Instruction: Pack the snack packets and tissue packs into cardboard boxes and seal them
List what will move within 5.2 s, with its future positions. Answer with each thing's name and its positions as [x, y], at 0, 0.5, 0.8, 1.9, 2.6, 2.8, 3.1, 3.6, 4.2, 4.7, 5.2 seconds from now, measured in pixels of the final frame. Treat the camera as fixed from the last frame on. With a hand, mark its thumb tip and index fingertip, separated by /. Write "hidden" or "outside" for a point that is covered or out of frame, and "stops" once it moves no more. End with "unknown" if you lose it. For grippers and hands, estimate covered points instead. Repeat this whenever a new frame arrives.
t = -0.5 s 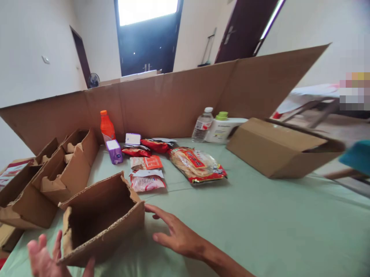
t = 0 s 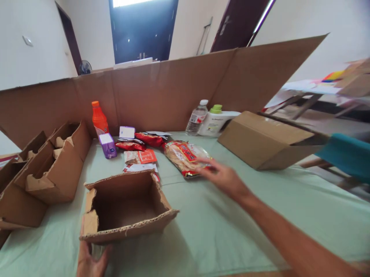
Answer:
cardboard box with shiny tape: [127, 208] [135, 207] [138, 211] [147, 210] [146, 207] [148, 204] [149, 208] [144, 204] [274, 220] [326, 180] hidden
large rice cracker bag: [186, 158] [205, 139] [227, 117] [141, 204] [141, 204] [141, 204] hidden hidden hidden hidden hidden
left hand: [104, 237]/[87, 220] [92, 251]/[86, 213] [110, 244]/[123, 232] [104, 230]/[97, 207] [111, 223]/[115, 214] [111, 221]/[115, 222] [110, 207]/[110, 190] [114, 210]/[120, 201] [186, 224]/[188, 197] [166, 238]/[168, 223] [62, 190]/[51, 175]

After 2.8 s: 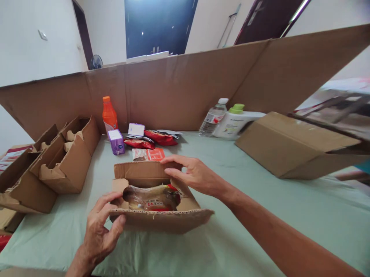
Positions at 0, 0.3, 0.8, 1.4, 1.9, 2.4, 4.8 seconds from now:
cardboard box with shiny tape: [156, 200] [156, 203] [152, 199] [319, 234] outside hidden hidden
cardboard box with torn flaps: [64, 165] [64, 165] [64, 165] [64, 165] [64, 165] [64, 165] [167, 207]
purple tissue pack: [116, 142] [116, 142] [116, 142] [116, 142] [116, 142] [116, 142] [118, 133]
left hand: [118, 213]/[122, 214] [118, 200]/[119, 183] [122, 202]/[128, 195] [196, 223]/[200, 196] [172, 235]/[175, 220] [72, 180]/[62, 165] [130, 226]/[117, 201]
right hand: [167, 169]/[159, 167] [187, 206]/[167, 189] [181, 229]/[158, 201] [368, 270]/[326, 219] outside [197, 232]/[191, 224] [120, 130]/[121, 115]

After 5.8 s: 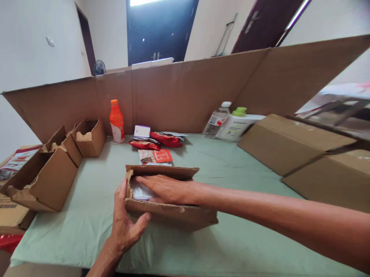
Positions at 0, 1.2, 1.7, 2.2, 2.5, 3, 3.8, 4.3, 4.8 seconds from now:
cardboard box with torn flaps: [169, 200] [166, 194] [166, 194] [158, 197] [153, 196] [154, 194] [165, 199] [168, 203] [165, 200]
purple tissue pack: [142, 190] [149, 191] stops
purple tissue pack: [142, 132] [140, 129] [201, 120] [244, 169] [223, 190] [222, 199] [223, 159] [192, 185] [175, 191]
right hand: [146, 202]/[131, 185] [144, 134]/[140, 124] [213, 123]/[208, 106] [268, 178]/[260, 168] [245, 203]/[248, 188] [239, 211]/[243, 198] [256, 183]/[258, 151] [215, 190]/[193, 180] [185, 197]/[171, 187]

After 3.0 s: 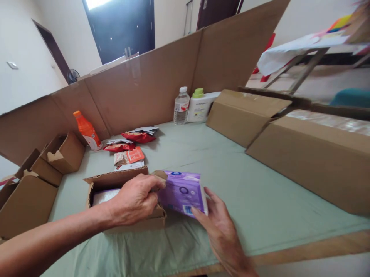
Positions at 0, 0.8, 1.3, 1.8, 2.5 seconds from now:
cardboard box with torn flaps: [126, 202] [129, 207] [133, 210] [129, 208] [124, 204]
purple tissue pack: [182, 193] [145, 168] [129, 197] [128, 201] [130, 200]
left hand: [152, 196]/[167, 194] [108, 230]/[113, 232] [101, 226]/[105, 241] [101, 228]/[104, 244] [88, 227]/[85, 209]
right hand: [193, 203]/[201, 187] [167, 188]/[172, 153] [145, 197]/[131, 190] [134, 205]/[127, 196] [152, 201]/[144, 179]

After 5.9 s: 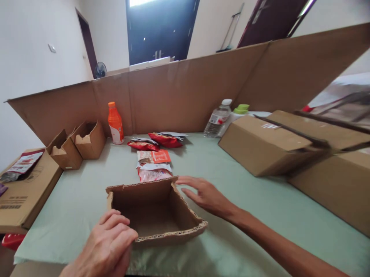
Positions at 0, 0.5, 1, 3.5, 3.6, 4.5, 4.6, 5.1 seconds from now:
long cardboard box: [151, 214] [152, 211] [152, 216] [165, 222] [163, 222] [164, 216] stops
pink snack packet: [155, 175] [157, 162] [158, 195] [152, 230] [156, 229] [161, 228] stops
orange and white snack packet: [153, 157] [153, 157] [153, 157] [160, 217] [160, 205] [158, 216] stops
white snack packet: [154, 166] [154, 166] [154, 166] [154, 166] [154, 166] [154, 166] [154, 166] [158, 151]
left hand: [125, 238]/[142, 242] [110, 242]/[129, 237] [115, 229]/[129, 229] [144, 245]/[163, 232] [137, 248]/[163, 233] [137, 247]/[141, 244] [139, 245]/[145, 241] [137, 246]/[140, 246]
right hand: [182, 188]/[172, 185] [161, 165]/[160, 169] [179, 198]/[166, 202] [179, 205]/[160, 214] [181, 201]/[165, 209] [159, 154]/[151, 158] [158, 162]/[150, 157] [163, 153]/[160, 156]

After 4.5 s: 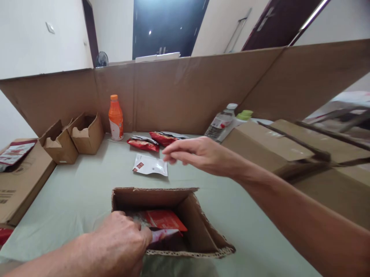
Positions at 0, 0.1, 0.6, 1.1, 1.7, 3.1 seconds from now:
long cardboard box: [168, 223] [167, 222] [169, 224] [166, 226] [162, 226] [182, 209]
pink snack packet: [163, 236] [163, 235] [165, 237] [162, 239] [157, 243] hidden
white snack packet: [150, 165] [150, 165] [160, 151] [157, 214] [151, 213] hidden
left hand: [136, 256]/[141, 253] [138, 254]/[145, 249] [137, 255]/[139, 254] [136, 251]/[136, 254] [108, 247]/[114, 229] [144, 213]/[159, 199]
right hand: [166, 155]/[155, 159] [161, 164]/[152, 157] [165, 154]/[162, 157] [180, 220]/[177, 235] [225, 212]/[202, 197] [218, 241]/[200, 210]

